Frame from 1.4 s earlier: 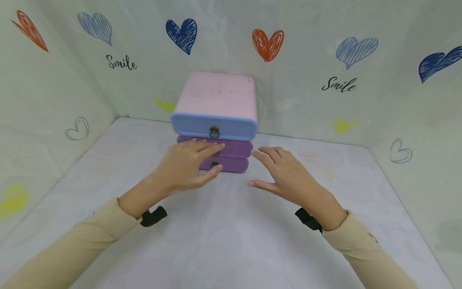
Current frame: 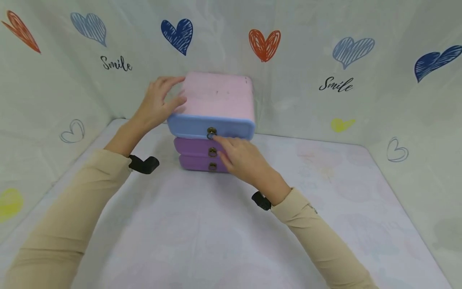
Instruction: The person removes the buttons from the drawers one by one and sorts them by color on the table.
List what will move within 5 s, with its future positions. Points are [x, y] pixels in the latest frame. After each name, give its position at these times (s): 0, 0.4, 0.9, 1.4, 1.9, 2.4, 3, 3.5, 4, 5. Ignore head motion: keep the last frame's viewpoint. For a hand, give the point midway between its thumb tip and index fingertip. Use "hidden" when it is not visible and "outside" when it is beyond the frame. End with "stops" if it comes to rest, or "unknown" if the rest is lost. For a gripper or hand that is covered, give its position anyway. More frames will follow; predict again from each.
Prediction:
blue drawer with ring pull: [212, 127] [212, 127] [212, 127] [211, 127] [212, 127] [211, 128] [210, 132] [209, 138] [209, 143] [209, 149]
right hand: [213, 146] [210, 144] [210, 142] [207, 142] [207, 143] [207, 145] [207, 152] [206, 160] [205, 166] [205, 176]

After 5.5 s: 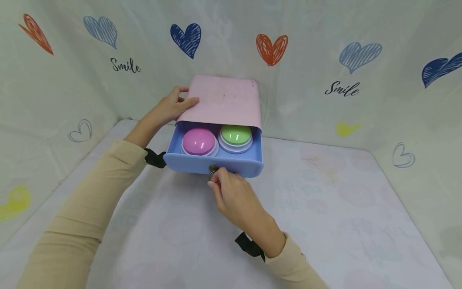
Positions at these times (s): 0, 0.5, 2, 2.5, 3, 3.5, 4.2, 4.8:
green button with white base: [235, 136] [235, 136] [235, 136] [235, 136] [235, 136] [233, 143] [232, 144] [235, 151]
right hand: [210, 185] [208, 192] [208, 199] [238, 172] [236, 154] [227, 150] [222, 148] [223, 158]

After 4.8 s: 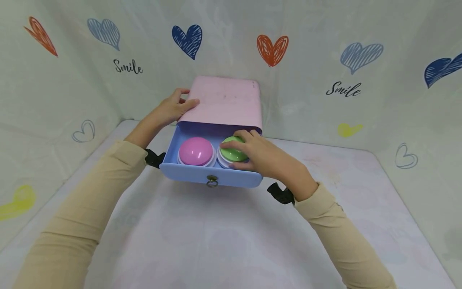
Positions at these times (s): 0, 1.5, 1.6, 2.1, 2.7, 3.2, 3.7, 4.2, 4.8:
green button with white base: [234, 151] [269, 142] [274, 143] [288, 147] [282, 158] [277, 163] [273, 163] stops
right hand: [223, 158] [260, 146] [264, 146] [280, 149] [276, 159] [272, 162] [267, 163] [263, 162] [263, 162]

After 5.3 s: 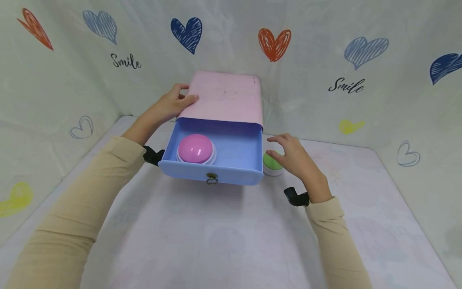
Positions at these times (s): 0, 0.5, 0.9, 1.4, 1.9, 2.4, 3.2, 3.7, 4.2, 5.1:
pink button with white base: [196, 149] [196, 149] [196, 149] [196, 149] [196, 149] [196, 150] [201, 149] [206, 145] [224, 137] [273, 137]
right hand: [268, 147] [263, 142] [238, 150] [212, 150] [194, 149] [187, 153] [191, 149] [194, 144] [213, 138] [268, 137]

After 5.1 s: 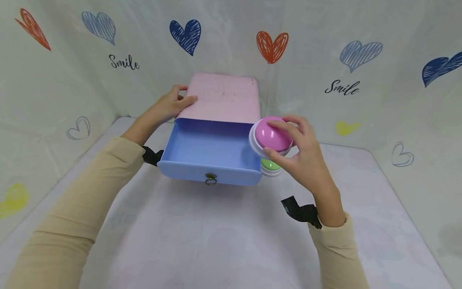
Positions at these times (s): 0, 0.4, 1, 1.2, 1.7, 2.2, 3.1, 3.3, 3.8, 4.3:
pink button with white base: [271, 137] [287, 143] [295, 150] [296, 151] [298, 154] [300, 158] [303, 163] [301, 165] stops
right hand: [266, 137] [285, 143] [294, 150] [295, 150] [296, 154] [298, 157] [302, 162] stops

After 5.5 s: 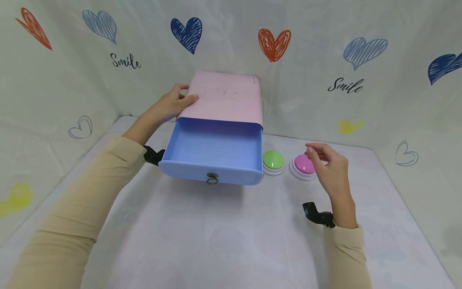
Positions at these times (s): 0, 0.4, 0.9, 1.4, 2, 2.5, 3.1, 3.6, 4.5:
blue drawer with ring pull: [214, 154] [214, 154] [214, 154] [214, 154] [214, 154] [214, 154] [213, 153] [213, 153] [215, 145]
right hand: [308, 148] [299, 156] [254, 184] [214, 197] [209, 195] [213, 193] [212, 192] [210, 191] [211, 179]

